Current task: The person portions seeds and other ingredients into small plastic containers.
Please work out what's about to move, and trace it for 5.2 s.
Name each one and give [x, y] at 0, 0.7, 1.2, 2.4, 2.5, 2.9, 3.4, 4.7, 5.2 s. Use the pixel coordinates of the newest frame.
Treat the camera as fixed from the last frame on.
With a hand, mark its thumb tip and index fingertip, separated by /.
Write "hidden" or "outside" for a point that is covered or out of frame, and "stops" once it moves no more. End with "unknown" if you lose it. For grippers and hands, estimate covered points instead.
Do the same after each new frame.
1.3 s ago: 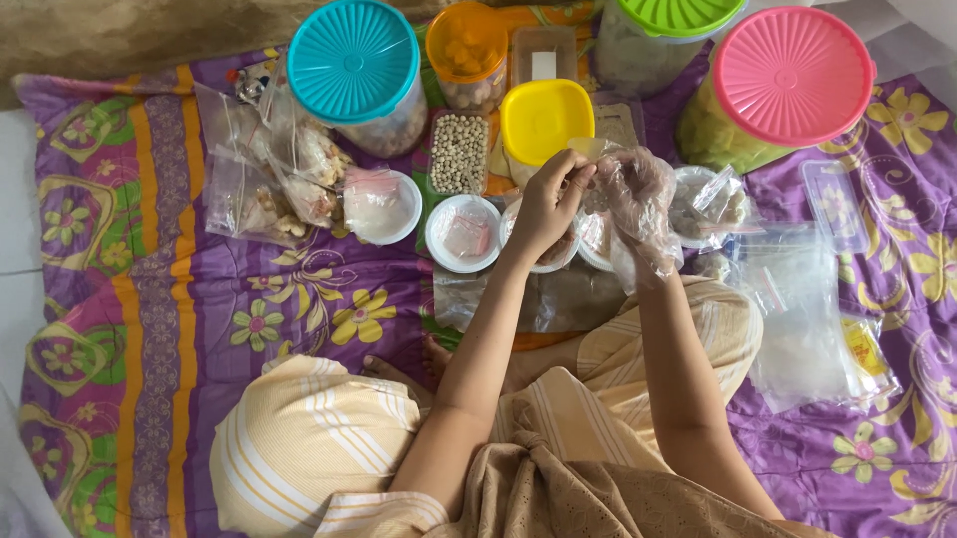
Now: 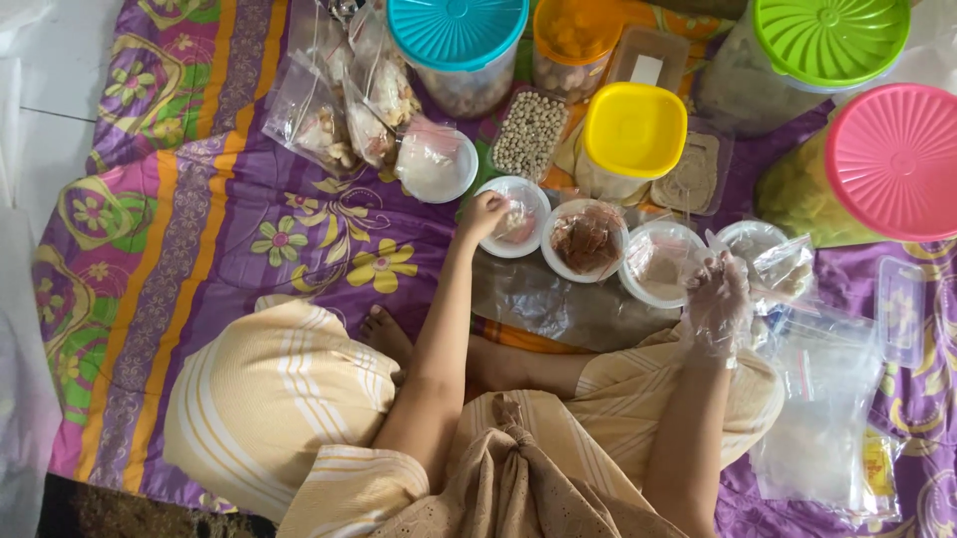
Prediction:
small clear zip bag: hidden hidden [428, 148] [441, 149] [439, 147] [431, 148] [425, 150] [619, 170] [610, 149]
left hand: [511, 201]/[503, 197] [448, 145]/[421, 126] [438, 177]/[411, 151] [426, 136]/[421, 135] [425, 125]/[421, 125] [414, 133]/[409, 129] [416, 128]/[412, 127] [599, 139]/[595, 132] [595, 117]/[590, 112]
right hand: [730, 262]/[724, 250] [739, 257]/[733, 244] [731, 253]/[726, 243] [731, 253]/[725, 247] [729, 252]/[723, 247] [726, 252]/[721, 246] [722, 250]/[719, 244] [703, 190]/[689, 159] [661, 134]/[643, 131]

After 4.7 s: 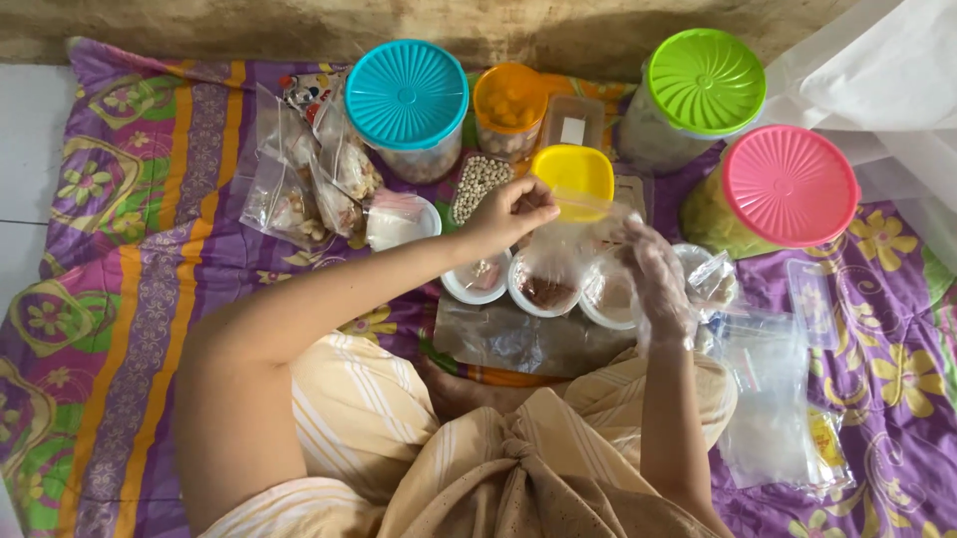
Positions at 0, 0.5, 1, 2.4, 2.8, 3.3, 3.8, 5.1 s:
small clear zip bag: [576, 235] [566, 220] [579, 239] [573, 240] [569, 242] [571, 244] [579, 240] [572, 258]
left hand: [556, 214]/[552, 208] [550, 198]/[546, 195] [565, 277]/[576, 205] [560, 271]/[590, 199] [554, 268]/[590, 202] [556, 271]/[595, 207] [548, 259]/[590, 212] [562, 263]/[577, 199]
right hand: [644, 245]/[628, 220] [604, 207]/[589, 203] [587, 210]/[582, 229] [561, 270]/[561, 246] [558, 270]/[568, 237] [572, 262]/[569, 244] [555, 245]/[555, 240] [557, 243]/[575, 255]

